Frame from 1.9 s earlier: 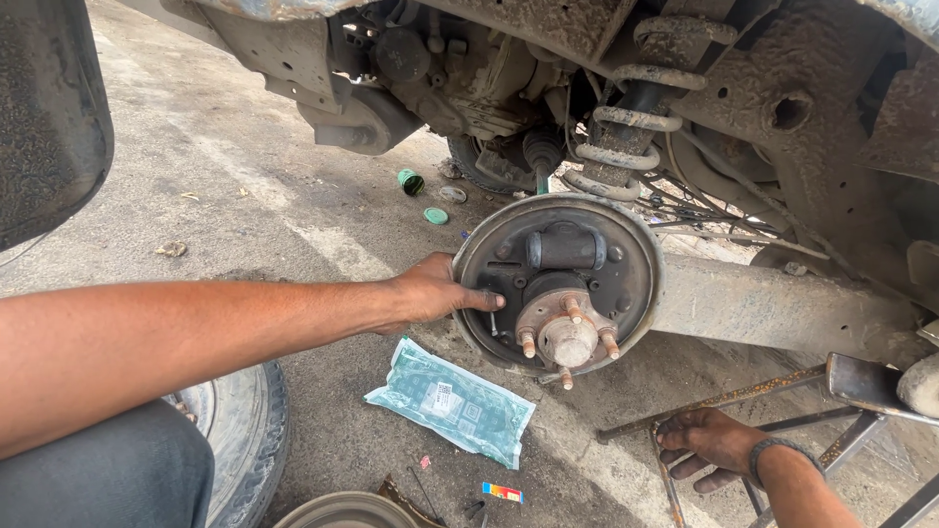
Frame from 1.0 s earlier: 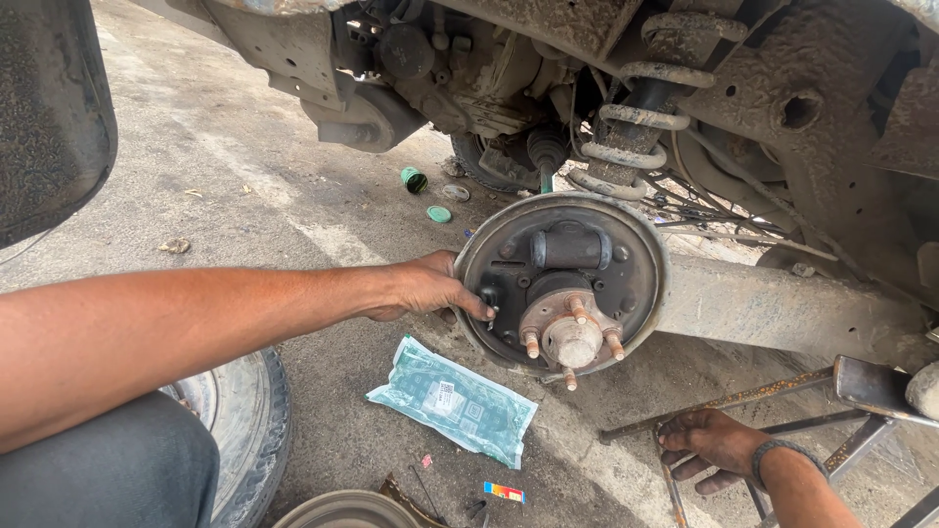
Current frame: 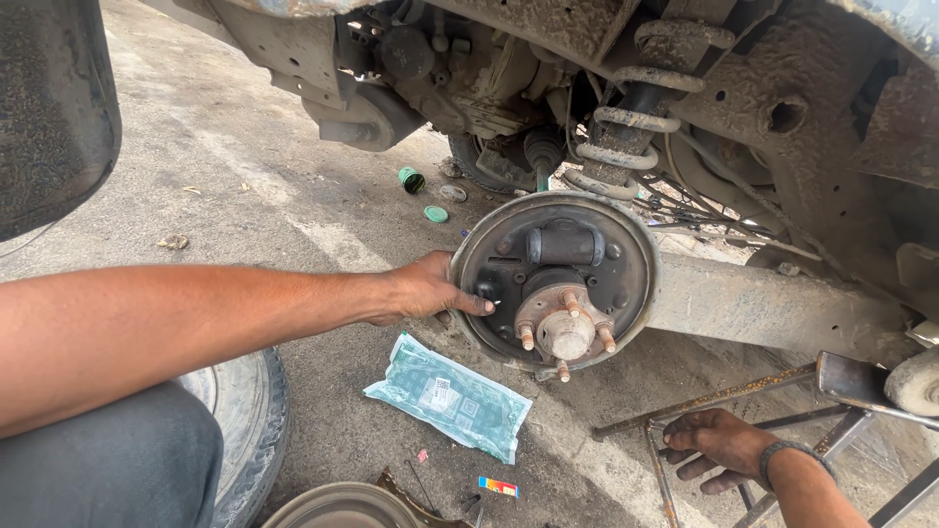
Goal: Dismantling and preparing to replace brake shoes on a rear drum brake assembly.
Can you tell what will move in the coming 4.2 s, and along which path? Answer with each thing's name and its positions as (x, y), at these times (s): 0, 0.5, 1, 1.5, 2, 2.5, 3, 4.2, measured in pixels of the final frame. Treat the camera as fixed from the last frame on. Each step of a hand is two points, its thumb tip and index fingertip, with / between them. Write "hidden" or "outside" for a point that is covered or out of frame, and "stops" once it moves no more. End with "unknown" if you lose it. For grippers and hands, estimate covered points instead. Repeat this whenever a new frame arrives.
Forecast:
left hand: (489, 312)/(486, 292) (496, 316)/(487, 300) (492, 319)/(487, 306) (499, 329)/(490, 299) (494, 322)/(487, 296) (493, 320)/(483, 297) (496, 311)/(488, 293) (495, 307)/(483, 304)

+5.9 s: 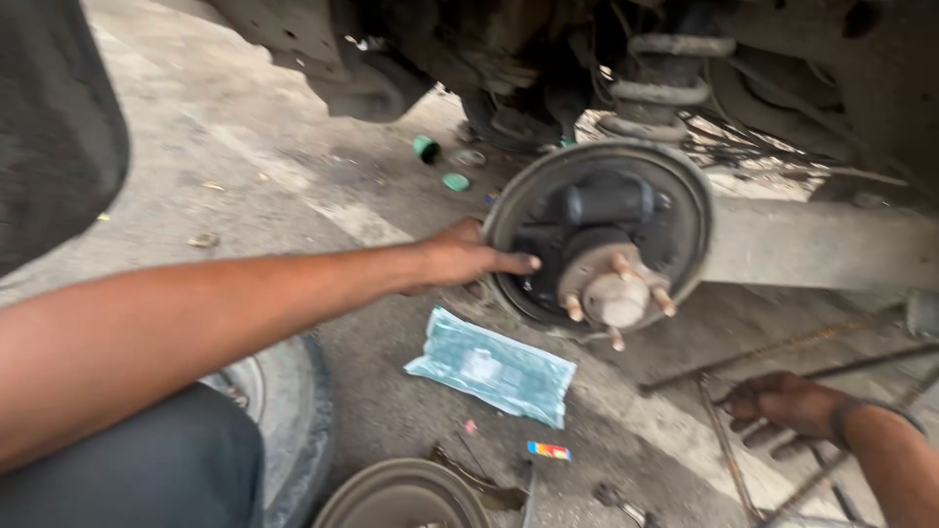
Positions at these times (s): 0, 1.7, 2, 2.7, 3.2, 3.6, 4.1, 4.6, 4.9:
curved brake shoe: (477, 484) (477, 484) (541, 469) (624, 428) (596, 395) (568, 379) (589, 361) stops
long thin wire spring: hidden hidden hidden hidden (537, 447) (502, 411) (565, 402) (567, 393) (566, 392)
left hand: (535, 268)/(528, 262) (554, 283)/(506, 269) (554, 395)/(510, 332) (577, 437)/(575, 405) (569, 404)/(553, 405) (547, 384)/(533, 392) (553, 358)/(552, 390) (547, 344)/(544, 378) (546, 332)/(547, 376)

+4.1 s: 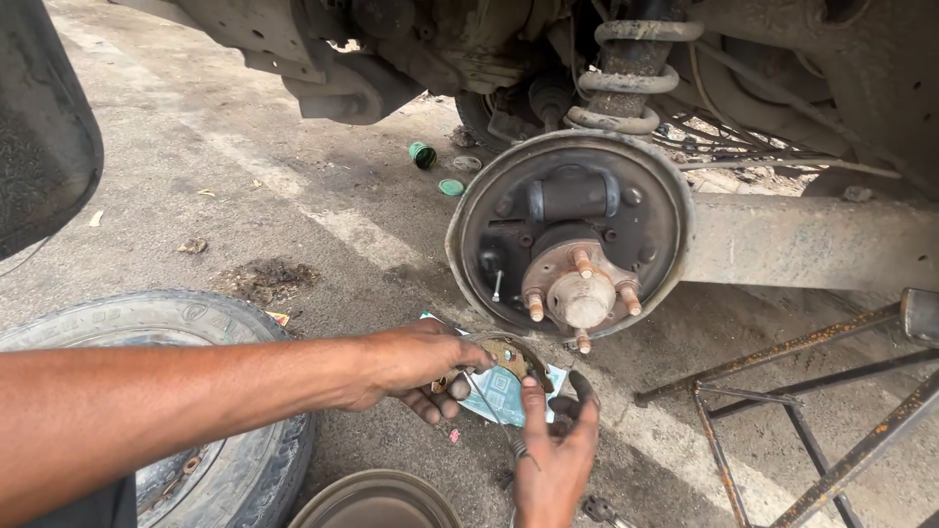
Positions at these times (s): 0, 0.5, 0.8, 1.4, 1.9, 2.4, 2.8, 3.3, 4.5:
curved brake shoe: (508, 353) (490, 340) (492, 342) (507, 363) (473, 464) (593, 521) (631, 479) (634, 475) outside
long thin wire spring: (481, 396) (481, 386) (483, 385) (468, 409) (478, 456) (491, 520) (491, 520) (491, 520) hidden
left hand: (481, 353)/(483, 387) (477, 338)/(478, 374) (473, 325)/(478, 372) (470, 353)/(460, 381) (450, 442)/(437, 449) (503, 446)/(476, 422) (527, 486)/(504, 435) (524, 442)/(534, 422) outside/(613, 513)
right hand: (519, 385)/(566, 378) (574, 379)/(568, 390) (497, 426)/(493, 427) (473, 445)/(467, 438) (521, 453)/(536, 443) (559, 430)/(540, 430) (600, 417)/(594, 418) (621, 403)/(585, 415) (648, 435)/(645, 431)

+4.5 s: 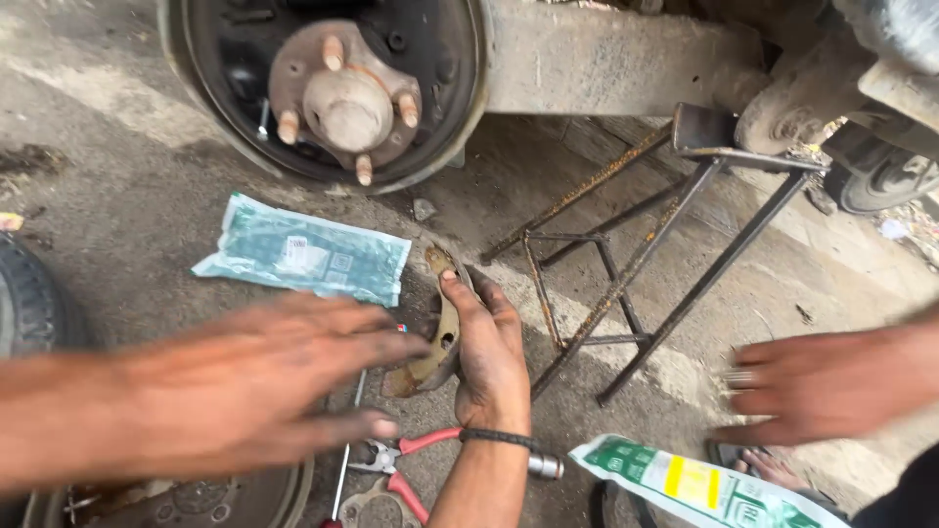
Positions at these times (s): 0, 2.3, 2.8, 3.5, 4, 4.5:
curved brake shoe: (448, 331) hidden (339, 337) stops
green and white parts packet with yellow label: (697, 485) hidden hidden (312, 270) (214, 293) (326, 266)
left hand: (367, 441)/(410, 347) (36, 118)/(132, 247) (11, 147)/(86, 239) (112, 156)/(111, 215) (141, 230)/(170, 250) (199, 273)/(197, 359)

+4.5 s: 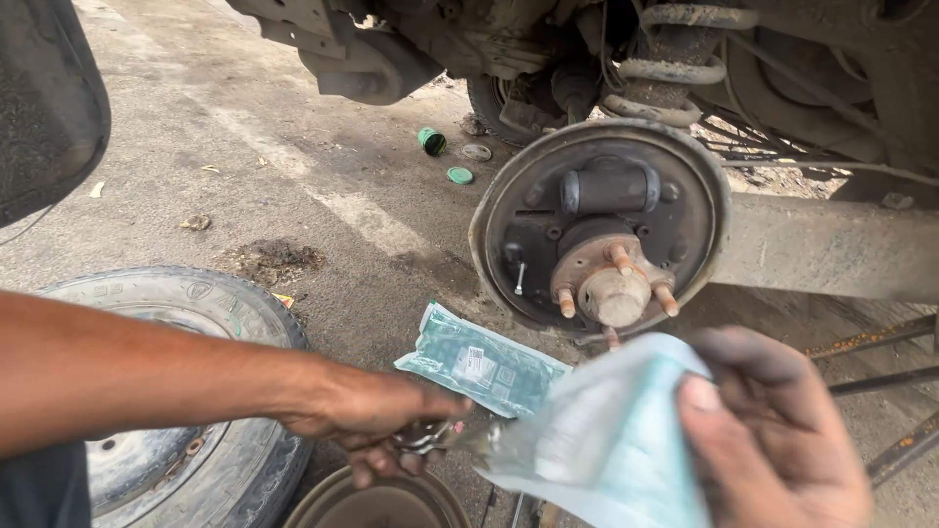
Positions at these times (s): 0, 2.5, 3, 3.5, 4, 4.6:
green and white parts packet with yellow label: (609, 433) (652, 521) stops
silver brake adjuster rod: (423, 436) (404, 354) (393, 310) (400, 277) (402, 276) (413, 270)
red-handled pliers: hidden hidden (525, 475) (485, 374) (437, 363) (438, 353)
left hand: (463, 389)/(436, 461) (452, 314)/(443, 351) (427, 274)/(432, 306) (425, 241)/(429, 272) (430, 242)/(438, 264) (436, 239)/(439, 260)

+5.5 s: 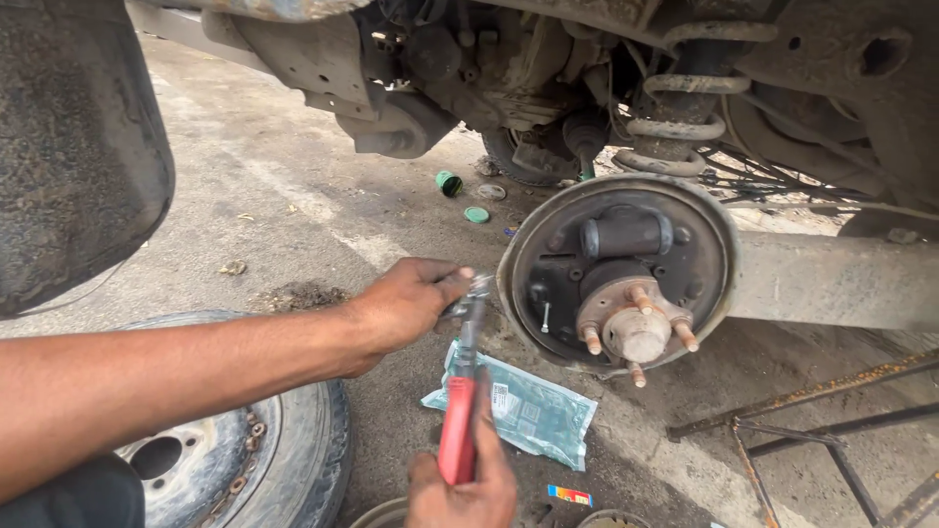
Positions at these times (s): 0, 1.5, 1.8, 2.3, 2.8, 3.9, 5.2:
curved brake shoe: (613, 519) (613, 519) (613, 519) outside (632, 522) (522, 509) outside
silver brake adjuster rod: (452, 305) (445, 316) (388, 405) (447, 454) (451, 429) (474, 426) outside
red-handled pliers: (462, 389) (522, 427) outside outside stops
left hand: (472, 274)/(477, 308) (467, 288)/(473, 310) (458, 397)/(426, 411) (450, 489)/(455, 459) (448, 452)/(441, 447) (477, 446)/(475, 433) outside
right hand: (447, 460)/(512, 399) (456, 470)/(514, 400) outside outside outside/(630, 527) (537, 443)/(515, 436) outside

